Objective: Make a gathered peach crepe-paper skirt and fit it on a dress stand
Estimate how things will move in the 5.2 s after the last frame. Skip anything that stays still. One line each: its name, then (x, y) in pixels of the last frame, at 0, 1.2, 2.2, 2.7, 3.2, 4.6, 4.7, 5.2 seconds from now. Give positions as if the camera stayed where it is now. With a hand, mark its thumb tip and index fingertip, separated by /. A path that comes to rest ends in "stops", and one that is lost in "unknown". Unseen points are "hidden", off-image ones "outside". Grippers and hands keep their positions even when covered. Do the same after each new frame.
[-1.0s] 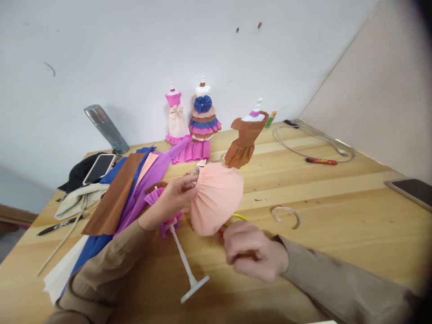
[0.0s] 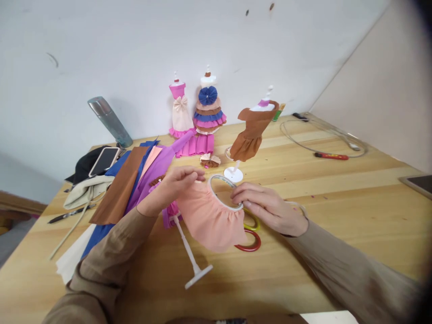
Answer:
peach crepe-paper skirt: (211, 221) (221, 216) (216, 212) (219, 213) (214, 212) (227, 223) (236, 222) (266, 187)
thin white tape roll: (226, 193) (221, 187) (221, 186) (221, 185) (217, 184) (234, 189) (241, 190) (277, 162)
left hand: (201, 173)/(205, 175) (202, 189)/(195, 193) (201, 188)/(195, 188) (196, 188)/(190, 188) (197, 190)/(190, 195) (207, 193)/(197, 196) (213, 191)/(203, 194) (235, 171)/(230, 173)
right hand: (243, 201)/(236, 207) (237, 190)/(236, 200) (235, 190)/(229, 197) (238, 189)/(230, 192) (237, 187)/(228, 183) (256, 188)/(241, 185) (263, 190)/(248, 196) (274, 167)/(296, 177)

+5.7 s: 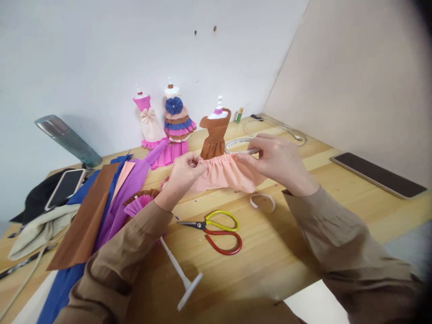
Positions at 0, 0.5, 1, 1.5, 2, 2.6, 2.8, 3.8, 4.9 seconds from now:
peach crepe-paper skirt: (225, 173) (224, 166) (222, 166) (223, 167) (224, 182) (209, 205) (206, 208) (203, 209) (216, 226)
thin white tape roll: (241, 147) (242, 142) (242, 141) (241, 141) (243, 159) (211, 178) (211, 181) (208, 185) (213, 194)
left hand: (207, 165)/(201, 166) (205, 160)/(201, 160) (206, 160)/(203, 162) (206, 160)/(203, 162) (208, 169)/(201, 171) (186, 188)/(180, 189) (184, 187)/(179, 188) (180, 197)/(172, 197) (191, 199)/(190, 201)
right hand: (235, 154)/(251, 157) (236, 149)/(249, 152) (236, 149)/(248, 150) (235, 149)/(247, 150) (238, 159)/(259, 164) (217, 177)/(231, 186) (219, 171)/(226, 188) (220, 176)/(217, 191) (230, 193)/(232, 203)

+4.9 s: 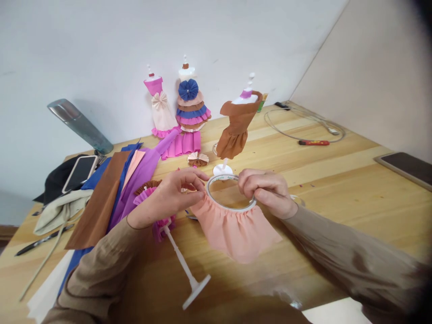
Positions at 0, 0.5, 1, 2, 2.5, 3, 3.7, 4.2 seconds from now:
peach crepe-paper skirt: (233, 229) (234, 229) (239, 239) (193, 189) (188, 208) (197, 227) (198, 230) (196, 232)
thin white tape roll: (231, 193) (231, 193) (234, 194) (186, 158) (190, 174) (205, 190) (204, 194) (203, 195)
red and yellow handled scissors: (194, 217) (194, 217) (194, 217) (228, 237) (254, 206) (250, 207) (247, 214) (245, 215)
left hand: (205, 195)/(203, 198) (207, 196)/(204, 196) (220, 205)/(219, 206) (173, 168)/(170, 174) (179, 180)/(174, 186) (190, 194)/(181, 198) (193, 199)/(184, 203) (192, 199)/(183, 202)
right hand: (253, 193)/(251, 203) (253, 193)/(250, 203) (244, 182)/(242, 201) (237, 233)/(216, 231) (254, 228)/(229, 191) (240, 231)/(227, 197) (238, 236)/(226, 205) (238, 235)/(224, 206)

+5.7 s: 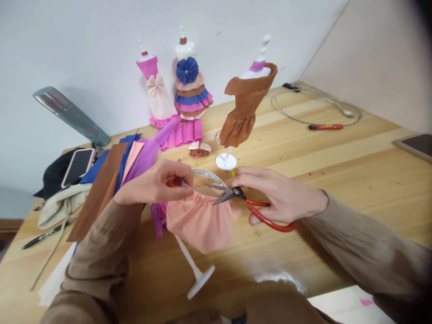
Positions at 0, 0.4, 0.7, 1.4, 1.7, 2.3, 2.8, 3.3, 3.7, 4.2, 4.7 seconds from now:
peach crepe-paper skirt: (201, 221) (201, 223) (202, 224) (203, 210) (204, 212) (203, 213) (203, 213) (202, 213) (202, 211) (200, 203) (199, 207)
thin white tape roll: (205, 183) (204, 179) (205, 178) (206, 175) (207, 177) (207, 179) (207, 178) (208, 178) (208, 177) (203, 171) (201, 174)
red and yellow handled scissors: (252, 201) (259, 197) (257, 196) (254, 196) (252, 198) (250, 201) (250, 199) (248, 199) (248, 199) (255, 193) (253, 192)
left hand: (191, 192)/(185, 196) (185, 186)/(179, 188) (183, 181)/(177, 186) (193, 184)/(189, 191) (196, 185)/(191, 192) (197, 186)/(191, 193) (196, 186)/(193, 192) (199, 186)/(191, 192) (200, 185)/(189, 192) (191, 180)/(187, 189) (190, 181)/(187, 187)
right hand: (243, 223)/(231, 193) (250, 219)/(235, 188) (250, 220)/(234, 188) (243, 217)/(232, 187) (241, 217)/(230, 190) (242, 220)/(226, 191) (240, 214)/(227, 189) (240, 216)/(231, 195) (239, 214)/(228, 194) (244, 204)/(236, 187) (246, 198)/(232, 183)

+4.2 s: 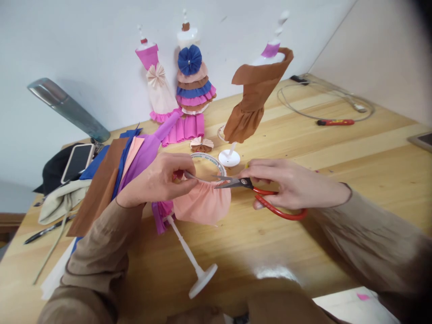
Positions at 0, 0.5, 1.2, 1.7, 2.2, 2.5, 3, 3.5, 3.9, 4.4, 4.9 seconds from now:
peach crepe-paper skirt: (202, 202) (201, 205) (202, 206) (202, 205) (203, 207) (203, 206) (203, 205) (203, 205) (204, 203) (207, 192) (205, 167)
thin white tape roll: (205, 168) (204, 171) (204, 173) (206, 172) (208, 173) (208, 172) (208, 171) (208, 171) (208, 171) (205, 160) (190, 138)
red and yellow handled scissors: (260, 191) (258, 190) (258, 192) (258, 193) (255, 194) (254, 194) (252, 194) (252, 193) (251, 192) (257, 175) (232, 209)
left hand: (193, 177)/(188, 186) (192, 178)/(189, 184) (192, 180)/(188, 183) (194, 179)/(189, 184) (197, 181)/(190, 186) (198, 181)/(191, 185) (198, 181)/(193, 184) (197, 180)/(194, 184) (197, 180)/(193, 185) (195, 171)/(189, 175) (179, 152)/(174, 157)
right hand: (248, 202)/(240, 184) (250, 196)/(236, 180) (249, 198)/(237, 182) (248, 203)/(234, 183) (245, 208)/(229, 186) (244, 206)/(231, 184) (242, 207)/(227, 185) (243, 204)/(223, 186) (241, 203)/(224, 185) (246, 188)/(236, 167) (238, 208)/(218, 200)

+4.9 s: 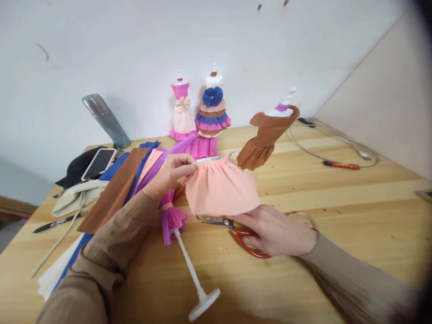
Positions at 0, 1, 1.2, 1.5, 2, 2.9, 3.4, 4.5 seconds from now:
peach crepe-paper skirt: (220, 186) (225, 186) (225, 189) (224, 194) (234, 258) (239, 253) (272, 249) (274, 232)
thin white tape roll: (210, 159) (211, 154) (212, 152) (213, 150) (236, 206) (246, 212) (261, 201) (274, 194)
red and yellow handled scissors: (239, 233) (242, 243) stops
left hand: (199, 169)/(193, 173) (186, 159)/(178, 170) (188, 161)/(181, 173) (186, 165)/(181, 173) (218, 216)/(210, 215) (232, 217)/(233, 212) (241, 207)/(239, 191) (255, 210)/(241, 204)
right hand: (245, 233)/(225, 221) (219, 218)/(209, 215) (219, 218)/(213, 214) (215, 217)/(206, 204) (240, 198)/(233, 199) (266, 229)/(258, 232) (289, 219)/(281, 223) (294, 209)/(274, 208)

